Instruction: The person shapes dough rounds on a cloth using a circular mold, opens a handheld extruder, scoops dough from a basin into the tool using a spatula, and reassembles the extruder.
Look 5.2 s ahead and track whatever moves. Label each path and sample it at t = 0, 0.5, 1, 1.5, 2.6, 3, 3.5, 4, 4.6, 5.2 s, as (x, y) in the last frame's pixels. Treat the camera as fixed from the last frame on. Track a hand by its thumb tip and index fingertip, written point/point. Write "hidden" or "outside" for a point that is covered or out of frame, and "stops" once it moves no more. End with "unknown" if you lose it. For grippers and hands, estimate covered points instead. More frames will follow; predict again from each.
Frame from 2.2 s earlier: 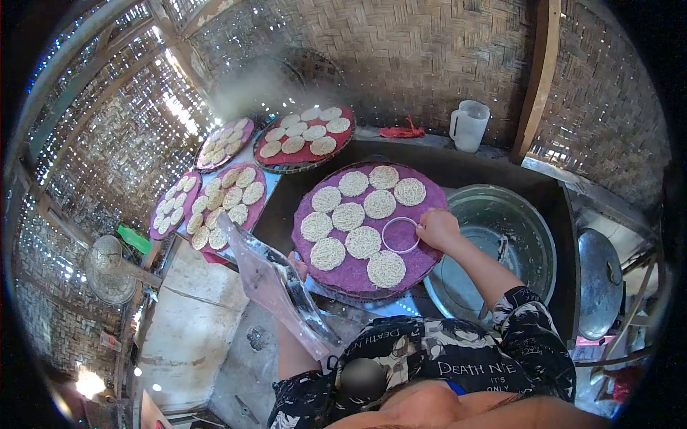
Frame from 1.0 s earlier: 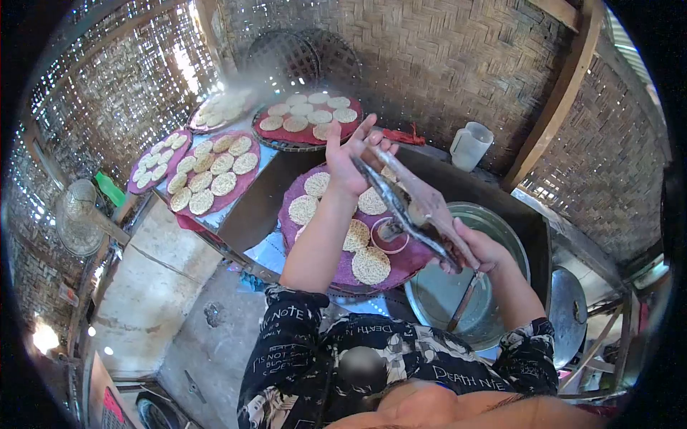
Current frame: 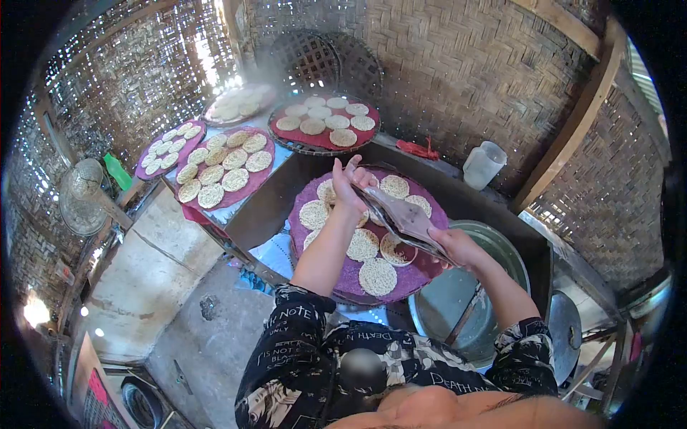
white ring mold: (398, 248) (398, 248) (398, 248) (398, 248) (432, 237) stops
extruder plunger with wooden handle: (408, 219) (417, 237) (418, 233) (383, 212) (284, 256) (330, 252) (483, 275) (554, 289) (414, 249) (405, 242)
extruder barrel with winged handle: (393, 228) (405, 246) (405, 243) (365, 217) (309, 266) (374, 280) (471, 294) (459, 287) (329, 267) (323, 254)
narrow spatula: (466, 313) (466, 313) (466, 313) (466, 313) (466, 313) (466, 313) (466, 313) (466, 313) (478, 296) (487, 318)
left hand: (337, 158)/(358, 158) (346, 178)/(367, 182) (348, 172)/(369, 178) (391, 218)/(385, 202) (291, 247)/(295, 236) (344, 261)/(336, 241) (448, 304)/(450, 297) (473, 303)/(484, 273) (341, 251)/(345, 238) (336, 239)/(335, 231)
right hand: (432, 229)/(432, 253) (442, 246)/(446, 268) (441, 245)/(446, 266) (429, 226)/(420, 231) (451, 239)/(454, 241) (457, 224)/(464, 213) (467, 330)/(466, 316) (584, 309)/(594, 304) (467, 308)/(477, 304) (486, 337)/(489, 336)

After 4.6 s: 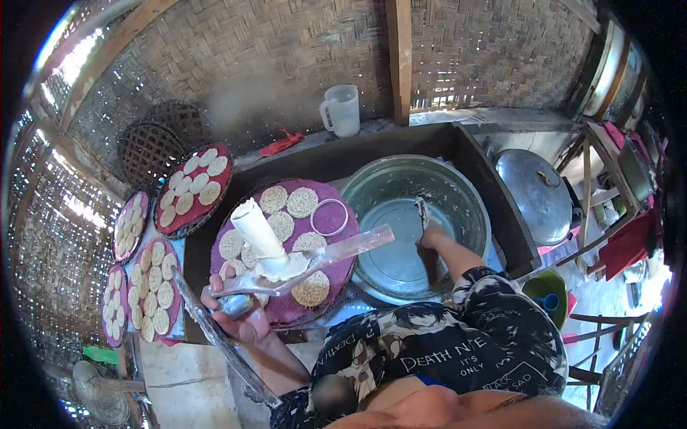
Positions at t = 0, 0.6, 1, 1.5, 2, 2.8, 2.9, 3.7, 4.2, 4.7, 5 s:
extruder plunger with wooden handle: (279, 268) (275, 263) (276, 262) (278, 261) (273, 263) (281, 265) (282, 265) (279, 265) (299, 267) (298, 273) (299, 274)
extruder barrel with winged handle: (222, 338) (219, 327) (218, 326) (216, 324) (218, 331) (224, 332) (224, 333) (218, 328) (221, 321) (223, 329) (224, 327)
narrow spatula: (424, 220) (450, 230) (427, 235) (451, 209) (441, 216) (460, 208) (464, 204) (435, 193) (451, 211) (420, 211) (413, 212)
right hand: (421, 240)/(428, 228) (461, 247)/(464, 244) (423, 252)/(427, 250) (456, 211)/(457, 209) (449, 220)/(451, 220) (467, 209)/(470, 208) (472, 205)/(474, 205) (446, 195)/(447, 192) (451, 212)/(459, 211) (429, 212)/(432, 212) (420, 213)/(424, 210)

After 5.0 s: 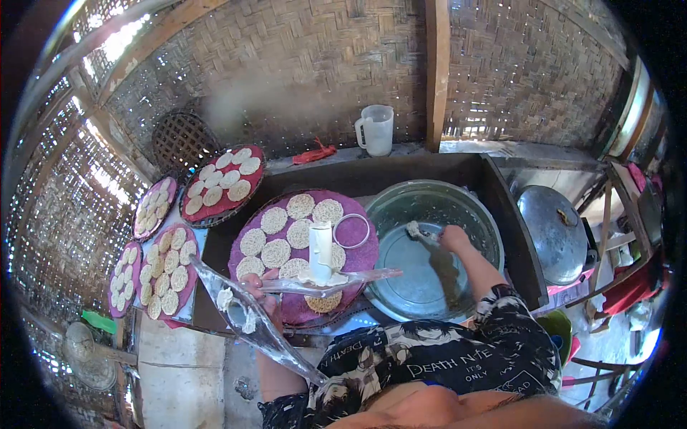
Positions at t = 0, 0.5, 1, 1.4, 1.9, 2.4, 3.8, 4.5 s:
extruder plunger with wooden handle: (320, 277) (399, 248) (410, 292) (391, 289) (412, 254) (413, 255) (401, 276) (401, 272)
extruder barrel with winged handle: (239, 314) (370, 247) (418, 243) (390, 235) (382, 226) (384, 229) (374, 229) (374, 229)
narrow spatula: (433, 237) (457, 234) (467, 240) (451, 252) (404, 233) (406, 231) (427, 233) (448, 235)
left hand: (275, 297)/(257, 291) (385, 254)/(369, 229) (428, 252)/(420, 227) (396, 234)/(390, 216) (383, 214)/(382, 202) (392, 228)/(388, 206) (373, 213)/(389, 210) (381, 231)/(385, 214)
right hand: (439, 239)/(443, 236) (495, 240)/(487, 252) (483, 249)/(483, 236) (473, 261)/(470, 252) (439, 260)/(422, 247) (432, 253)/(426, 241) (453, 243)/(445, 240) (471, 245)/(468, 236)

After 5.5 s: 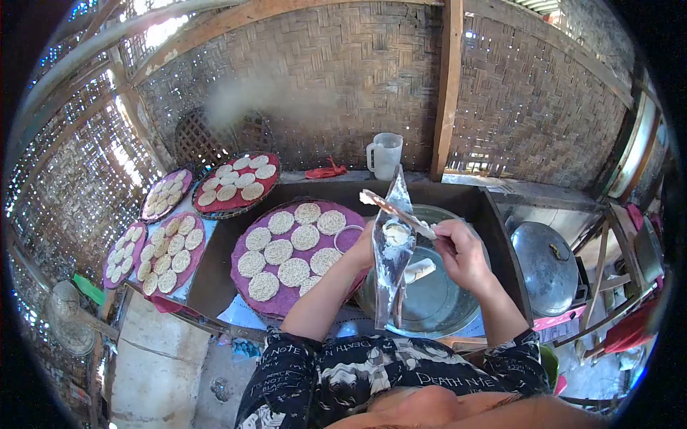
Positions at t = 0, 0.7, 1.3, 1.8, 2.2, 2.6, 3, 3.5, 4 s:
extruder plunger with wooden handle: (408, 275) (397, 269) (404, 271) (409, 268) (406, 268) (404, 270) (409, 270) (406, 274) (391, 271)
extruder barrel with winged handle: (394, 236) (378, 229) (386, 233) (393, 234) (388, 232) (388, 233) (392, 236) (387, 235) (331, 216)
narrow spatula: (413, 222) (441, 225) (447, 227) (441, 241) (455, 233) (456, 234) (440, 243) (451, 231) (456, 213)
left hand: (408, 238)/(411, 227) (385, 226)/(391, 219) (392, 233)/(397, 222) (403, 239)/(408, 228) (398, 233)/(401, 222) (397, 234)/(401, 221) (401, 237)/(403, 224) (397, 230)/(401, 218) (362, 234)/(361, 222)
right hand: (441, 242)/(439, 230) (460, 248)/(456, 236) (475, 245)/(470, 232) (464, 255)/(459, 241) (479, 245)/(474, 236) (479, 246)/(473, 237) (463, 255)/(458, 245) (476, 246)/(473, 235) (474, 241)/(474, 228)

